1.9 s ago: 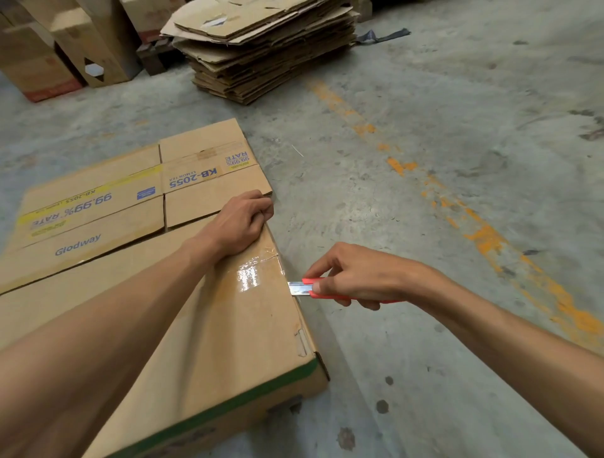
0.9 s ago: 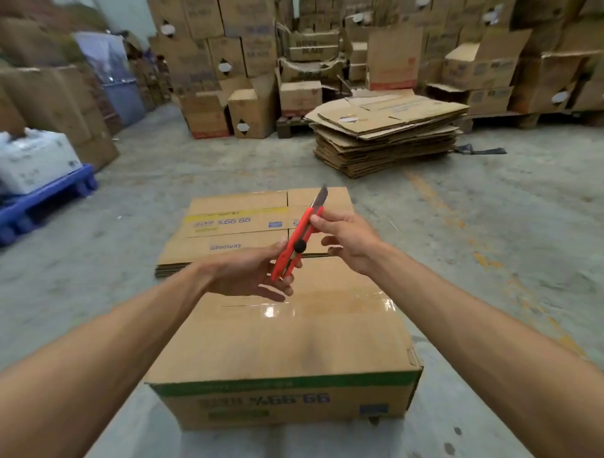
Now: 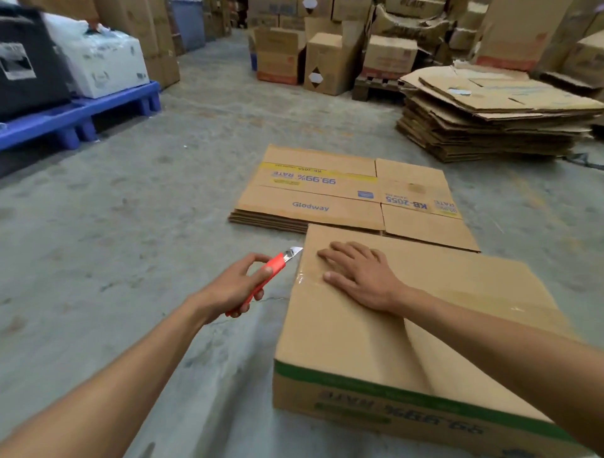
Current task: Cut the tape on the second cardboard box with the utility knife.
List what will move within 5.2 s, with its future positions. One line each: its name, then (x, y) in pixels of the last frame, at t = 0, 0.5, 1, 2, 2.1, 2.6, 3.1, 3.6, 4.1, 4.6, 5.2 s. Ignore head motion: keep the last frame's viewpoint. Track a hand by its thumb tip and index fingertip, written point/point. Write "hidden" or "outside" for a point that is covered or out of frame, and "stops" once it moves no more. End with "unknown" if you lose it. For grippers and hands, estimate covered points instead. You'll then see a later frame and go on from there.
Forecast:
red utility knife: (264, 275) (259, 278) (261, 278) (261, 271) (261, 271) (262, 281) (258, 292) (253, 305) (255, 306) (246, 303) (260, 343)
left hand: (268, 265)/(273, 263) (266, 267)/(273, 263) (267, 269)/(275, 264) (268, 263)/(276, 255) (268, 263)/(277, 256) (266, 276)/(275, 265) (264, 287)/(275, 275) (262, 295)/(273, 281) (263, 298)/(275, 284) (250, 296)/(262, 280) (262, 334)/(259, 328)
right hand: (324, 272)/(320, 252) (323, 273)/(318, 251) (324, 272)/(317, 251) (311, 245)/(299, 236) (313, 242)/(301, 229) (312, 241)/(300, 232) (313, 240)/(302, 230) (312, 240)/(301, 231) (323, 299)/(327, 289) (323, 282)/(326, 282) (327, 282)/(323, 265)

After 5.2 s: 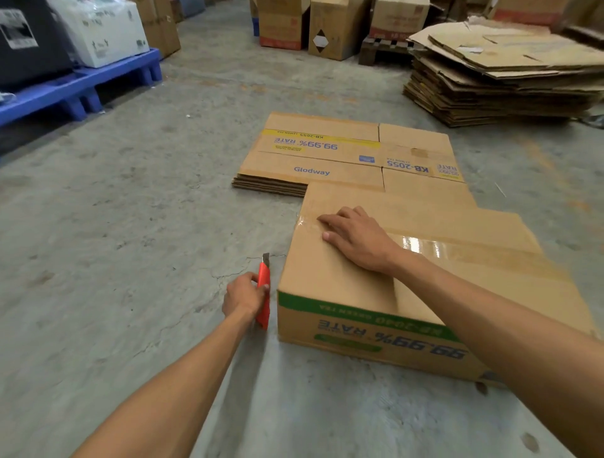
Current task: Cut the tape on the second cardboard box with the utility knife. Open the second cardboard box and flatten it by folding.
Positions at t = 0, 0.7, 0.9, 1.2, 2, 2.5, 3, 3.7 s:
cardboard box with green stripe: (420, 279) (400, 282) (404, 285) (427, 271) (492, 249) (491, 259) (494, 291) (485, 275)
left hand: (265, 283)/(263, 279) (311, 244)/(300, 231) (310, 248)/(300, 226) (347, 188)/(347, 156) (480, 191)/(450, 197) (446, 185)/(431, 192) (570, 238)/(464, 187) (411, 234)/(431, 180)
right hand: (323, 231)/(320, 218) (469, 254)/(510, 239) (528, 252)/(563, 251) outside outside (540, 199)/(531, 169) (557, 197)/(572, 193) outside

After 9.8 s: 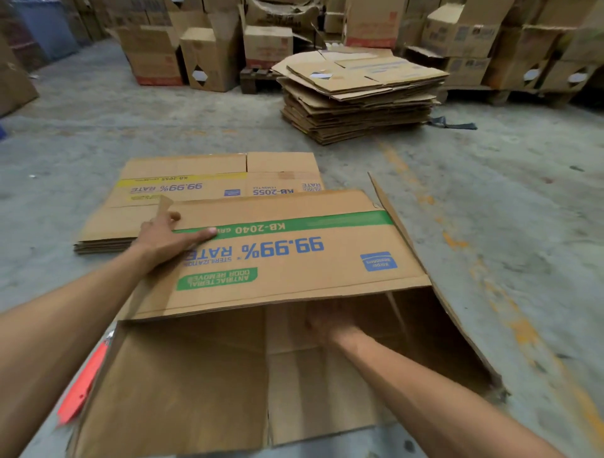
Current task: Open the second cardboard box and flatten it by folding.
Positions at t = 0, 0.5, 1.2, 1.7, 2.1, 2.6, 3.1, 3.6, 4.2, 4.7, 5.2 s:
cardboard box with green stripe: (278, 297) (272, 318) (300, 336) (296, 337) (297, 337) (300, 337) (299, 334) (299, 335) (300, 336) (326, 342) (303, 227)
left hand: (215, 226)/(178, 222) (209, 262)/(167, 240) (236, 351)/(222, 317) (249, 358)/(232, 317) (265, 365)/(250, 324) (261, 357)/(250, 325) (241, 355)/(227, 348) (237, 364)/(223, 358) (201, 352)/(151, 348) (178, 318)/(136, 331) (120, 198)/(77, 204)
right hand: (311, 322)/(311, 303) (289, 291)/(287, 273) (325, 352)/(331, 316) (324, 351)/(333, 315) (326, 355)/(328, 321) (336, 344)/(334, 318) (335, 361)/(332, 333) (326, 355)/(324, 335) (394, 326)/(438, 316) (460, 323)/(499, 341) (446, 229)/(475, 235)

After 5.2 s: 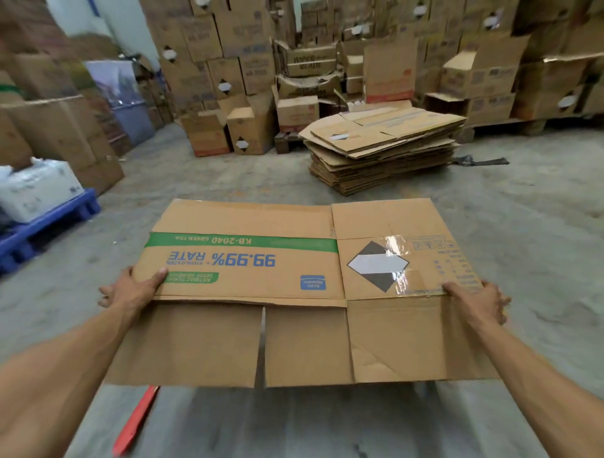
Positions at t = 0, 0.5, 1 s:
cardboard box with green stripe: (304, 285) (254, 242) (240, 250)
left hand: (166, 268)/(138, 274) (153, 251)/(144, 248) (211, 271)/(212, 264)
right hand: (438, 283)/(474, 286) (347, 234)/(368, 230) (290, 262)/(307, 247)

